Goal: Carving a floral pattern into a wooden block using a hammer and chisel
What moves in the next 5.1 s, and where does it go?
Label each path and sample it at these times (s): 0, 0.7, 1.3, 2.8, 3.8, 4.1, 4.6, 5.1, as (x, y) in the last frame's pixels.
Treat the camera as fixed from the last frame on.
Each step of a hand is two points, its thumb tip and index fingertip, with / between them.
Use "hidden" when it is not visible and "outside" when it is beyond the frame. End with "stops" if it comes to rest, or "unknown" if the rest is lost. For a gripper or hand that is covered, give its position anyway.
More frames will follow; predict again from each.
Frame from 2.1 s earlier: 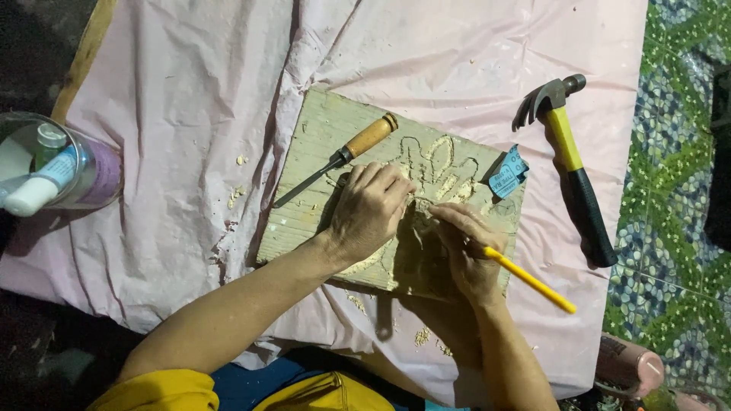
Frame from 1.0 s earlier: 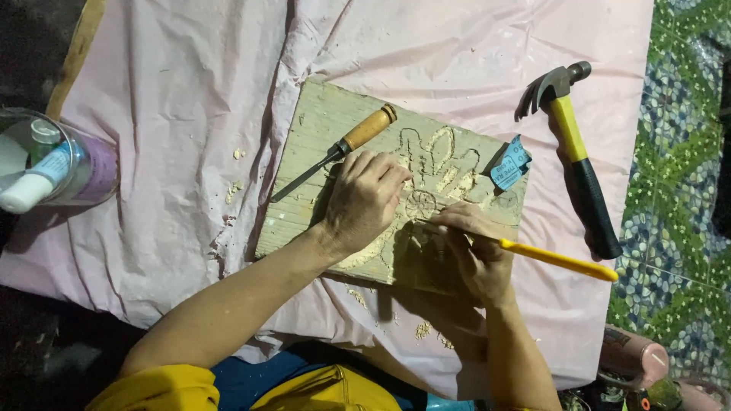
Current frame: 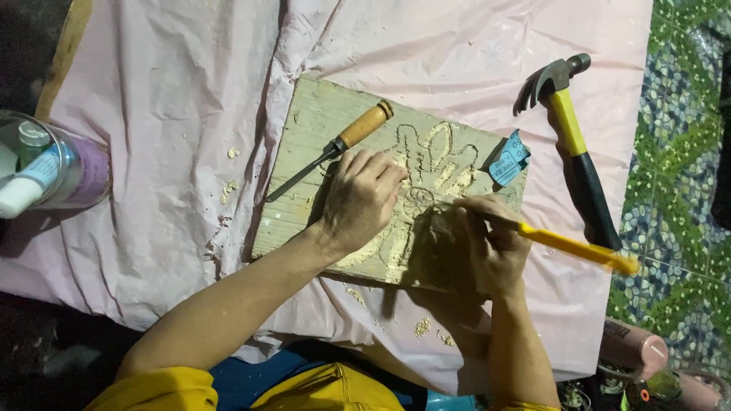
yellow-handled knife: (535, 234) (539, 226) (543, 232) (529, 239) (544, 235) (523, 242) (520, 242) (517, 240)
right hand: (464, 207)/(456, 204) (465, 205)/(461, 202) (467, 210)/(460, 207) (458, 205)/(451, 204) (467, 211)/(463, 207) (454, 209)/(448, 206) (451, 205)/(445, 203) (448, 206)/(443, 203)

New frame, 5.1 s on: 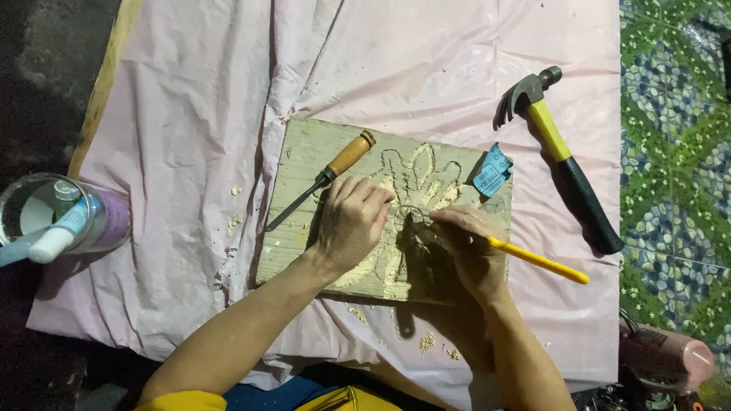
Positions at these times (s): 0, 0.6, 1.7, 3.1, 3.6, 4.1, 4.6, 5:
right hand: (432, 219)/(428, 217) (432, 216)/(427, 213) (431, 218)/(427, 215) (425, 227)/(420, 228) (432, 228)/(427, 232) stops

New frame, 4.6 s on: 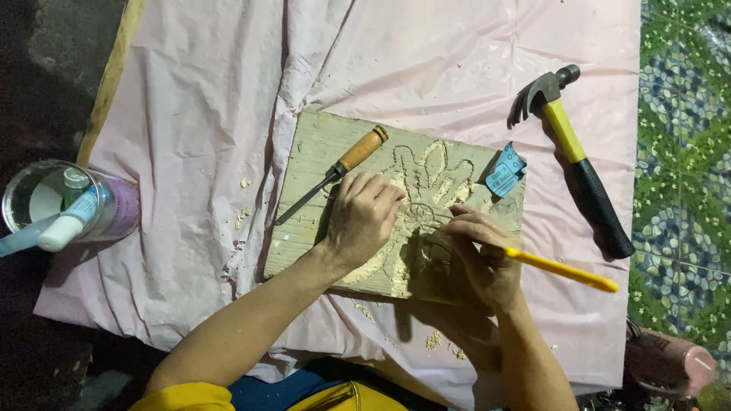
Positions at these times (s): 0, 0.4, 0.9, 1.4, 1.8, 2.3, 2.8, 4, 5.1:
yellow-handled knife: (519, 256) (519, 254) (510, 257) (518, 258) (554, 235) (539, 250) (562, 244) (535, 220) (540, 230)
blue sandpaper piece: (505, 171) (505, 171) (505, 171) (505, 171) (505, 171) (505, 171) (505, 171) (505, 171) (442, 209)
left hand: (397, 202)/(401, 196) (397, 202)/(401, 197) (398, 201)/(402, 196) (398, 202)/(402, 196) (425, 252)/(424, 244) (412, 266)/(417, 233) (405, 247)/(404, 240) (385, 154)/(386, 145) (381, 165)/(383, 161)
right hand: (448, 228)/(441, 231) (447, 228)/(440, 230) (440, 231)/(435, 232) (436, 254)/(431, 252) (471, 218)/(465, 211) (457, 226)/(450, 221) (472, 231)/(463, 228) (531, 239)/(543, 234) (440, 223)/(431, 221)

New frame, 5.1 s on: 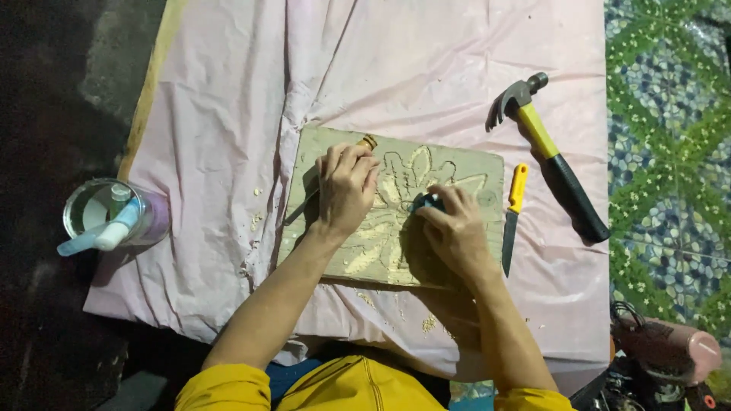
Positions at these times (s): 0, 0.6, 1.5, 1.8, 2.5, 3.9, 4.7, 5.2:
blue sandpaper piece: (428, 204) (424, 197) (417, 202) (410, 213) (429, 211) (407, 207) (433, 218) (441, 213)
right hand: (428, 216)/(420, 215) (414, 209)/(413, 206) (416, 212)/(406, 205) (400, 225)/(393, 226) (426, 222)/(420, 223) (411, 220)/(399, 217) (432, 235)/(420, 227) (428, 223)/(426, 223)

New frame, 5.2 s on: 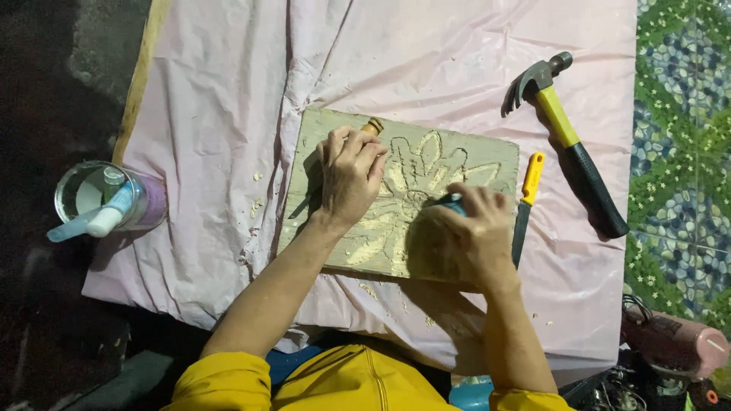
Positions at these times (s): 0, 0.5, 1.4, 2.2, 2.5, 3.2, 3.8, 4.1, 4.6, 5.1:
blue sandpaper piece: (450, 204) (441, 213) (441, 208) (474, 196) (450, 197) (469, 185) (429, 186) (423, 194) (433, 200) (440, 201)
right hand: (436, 214)/(433, 214) (431, 228)/(428, 225) (430, 217)/(427, 221) (453, 208)/(456, 198) (438, 208)/(433, 203) (459, 189)/(453, 184) (420, 198)/(411, 194) (414, 207)/(406, 207) (421, 215)/(417, 213) (431, 218)/(425, 214)

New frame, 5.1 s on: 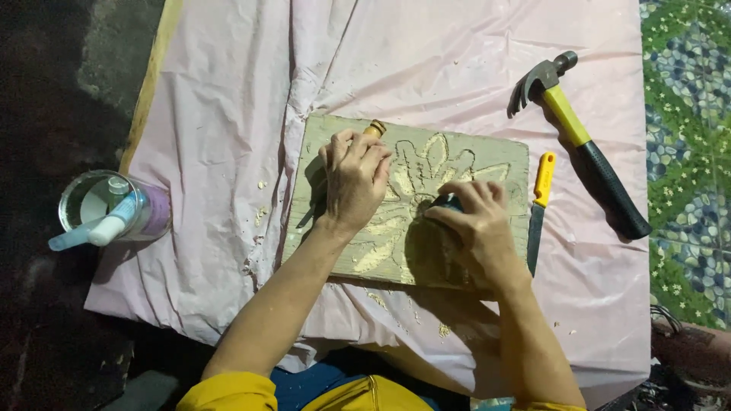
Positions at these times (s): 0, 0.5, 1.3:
blue sandpaper piece: (447, 203) (472, 201) (466, 198)
right hand: (438, 222)/(432, 217) (455, 211)/(457, 209) (450, 214)/(449, 208)

